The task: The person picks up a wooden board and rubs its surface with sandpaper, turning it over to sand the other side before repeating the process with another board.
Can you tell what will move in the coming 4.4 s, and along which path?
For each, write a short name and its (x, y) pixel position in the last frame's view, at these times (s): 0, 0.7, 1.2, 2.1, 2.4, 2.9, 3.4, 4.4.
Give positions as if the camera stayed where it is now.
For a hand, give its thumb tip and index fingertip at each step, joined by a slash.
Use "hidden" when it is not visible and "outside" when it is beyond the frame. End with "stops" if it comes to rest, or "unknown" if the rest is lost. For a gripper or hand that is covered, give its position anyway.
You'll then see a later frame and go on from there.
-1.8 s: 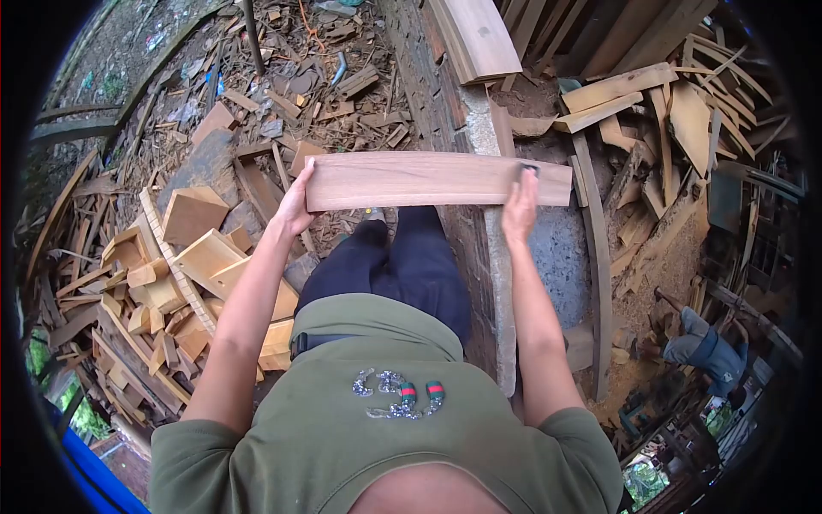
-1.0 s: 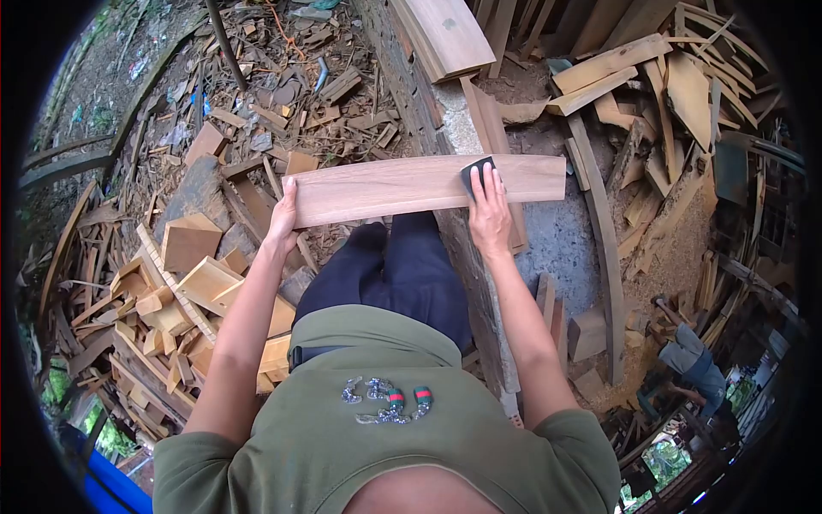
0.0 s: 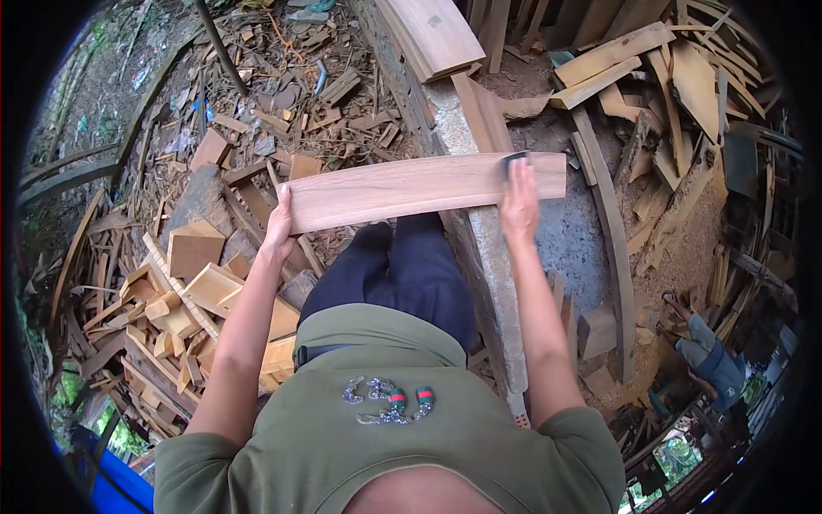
curved pale wooden board: (426, 184) (415, 185) (413, 183) (421, 184) (423, 184) (430, 186) (427, 101) outside
dark sandpaper piece: (514, 164) (501, 157) (475, 157) (416, 195) (567, 174) (578, 158) (561, 194) (488, 65)
left hand: (283, 186)/(302, 191) (269, 188)/(299, 187) (264, 193)/(300, 190) (286, 192)/(304, 193) (288, 192)/(304, 194) (293, 190)/(305, 203) (308, 12)/(301, 15) outside
right hand: (508, 182)/(519, 159) (485, 172)/(501, 154) (459, 173)/(477, 154) (411, 217)/(412, 188) (556, 178)/(567, 172) (567, 151)/(562, 155) (566, 190)/(548, 185) (489, 51)/(464, 57)

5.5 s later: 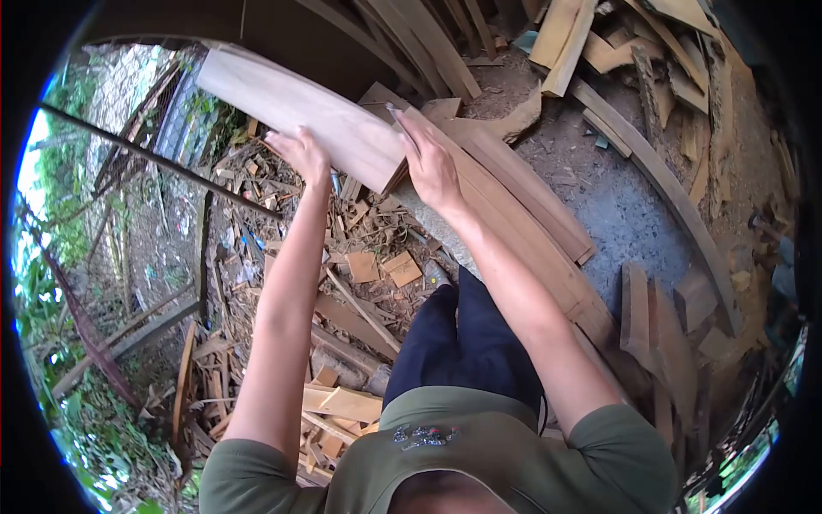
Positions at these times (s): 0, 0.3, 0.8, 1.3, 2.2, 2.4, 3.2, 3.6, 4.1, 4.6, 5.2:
curved pale wooden board: (306, 118) (331, 123) stops
curved wooden board with dark grain line: (529, 190) (529, 190) (537, 192) (537, 194) (579, 206) (566, 250) (445, 273) (437, 272) (424, 287) (395, 309) (388, 321)
dark sandpaper piece: (398, 120) (548, 253) (560, 290) (561, 289) (572, 288) (580, 290) (517, 262) (497, 211) (497, 208) (476, 244) (466, 257)
left hand: (299, 125)/(267, 134) (509, 159)/(520, 126) (521, 177)/(530, 163) (519, 187)/(529, 165) (569, 199)/(571, 185) (555, 255)/(546, 232) (413, 303)/(417, 285) (350, 293)/(332, 281) (342, 339)/(356, 326) (309, 341)/(315, 316) (306, 344)/(315, 320)
right hand: (402, 138)/(402, 112) (544, 257)/(551, 240) (553, 297)/(555, 295) (556, 292)/(558, 288) (565, 294)/(571, 289) (573, 294)/(581, 289) (506, 275)/(511, 252) (483, 222)/(485, 198) (484, 219)/(486, 192) (469, 261)/(469, 237) (450, 274)/(456, 249)

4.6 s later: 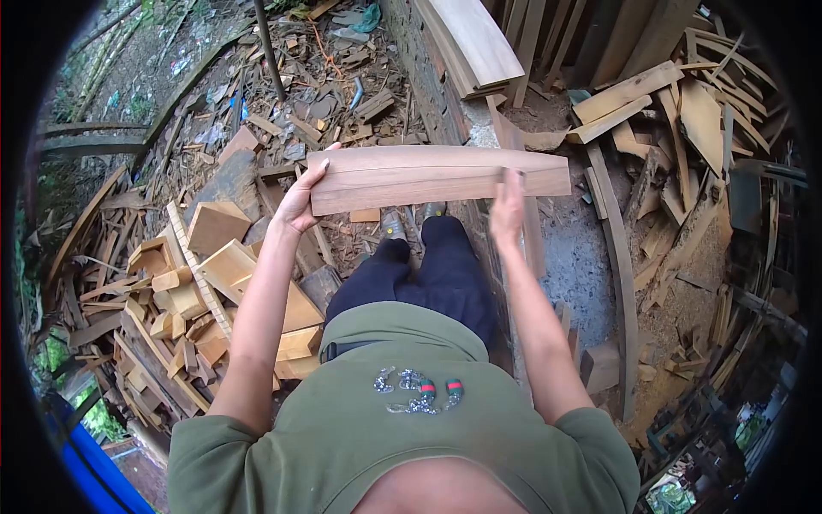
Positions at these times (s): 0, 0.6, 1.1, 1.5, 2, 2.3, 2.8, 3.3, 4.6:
dark sandpaper piece: (511, 176) (503, 178) (493, 170) (374, 161) (424, 173) (356, 208) (416, 196) (469, 191) (575, 155)
left hand: (325, 160)/(339, 146) (323, 159)/(342, 147) (306, 156)/(347, 151) (299, 161)/(348, 154) (304, 155)/(344, 151) (333, 163)/(346, 144) (334, 167)/(344, 150) (335, 165)/(335, 171) (330, 166)/(334, 176)
right hand: (499, 186)/(507, 169) (483, 184)/(495, 171) (480, 176)/(491, 166) (379, 185)/(372, 157) (421, 197)/(422, 171) (365, 230)/(354, 203) (418, 218)/(419, 193) (466, 207)/(475, 183) (558, 160)/(567, 152)

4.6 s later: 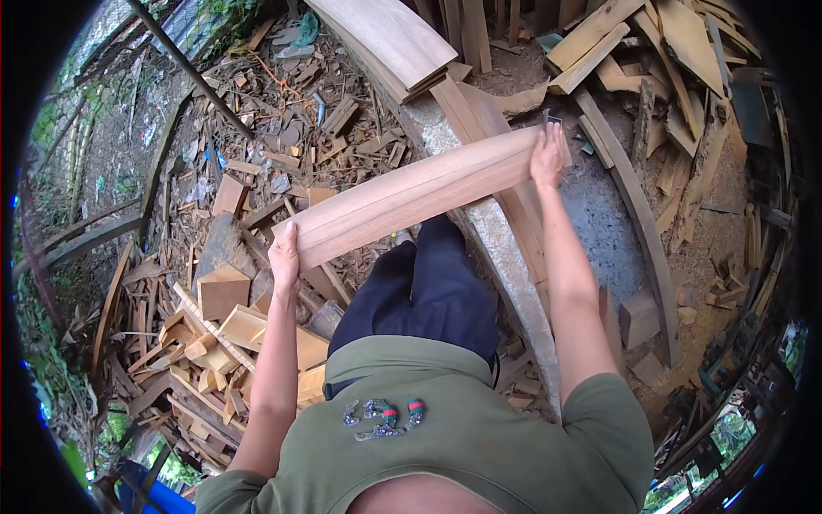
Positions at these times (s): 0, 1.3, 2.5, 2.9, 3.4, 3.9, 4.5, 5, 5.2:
curved wooden board with dark grain line: (421, 190) (427, 188) (425, 188) (424, 188) (426, 187) (416, 193) (409, 197) (394, 203) (393, 206)
dark sandpaper piece: (552, 122) (538, 155) (524, 158) (539, 136) (523, 128) (459, 157) (341, 231) (374, 195) (319, 252)
left hand: (290, 223)/(300, 227) (294, 226)/(302, 228) (293, 222)/(302, 220) (283, 219)/(292, 216) (281, 220)/(294, 218) (280, 228)/(306, 225) (275, 231)/(306, 223) stops
right hand: (533, 134)/(542, 121) (527, 172)/(540, 152) (514, 172)/(526, 153) (528, 145)/(541, 133) (515, 147)/(524, 126) (455, 179)/(460, 153) (367, 242)/(343, 218) (382, 218)/(372, 193) (349, 256)/(321, 239)

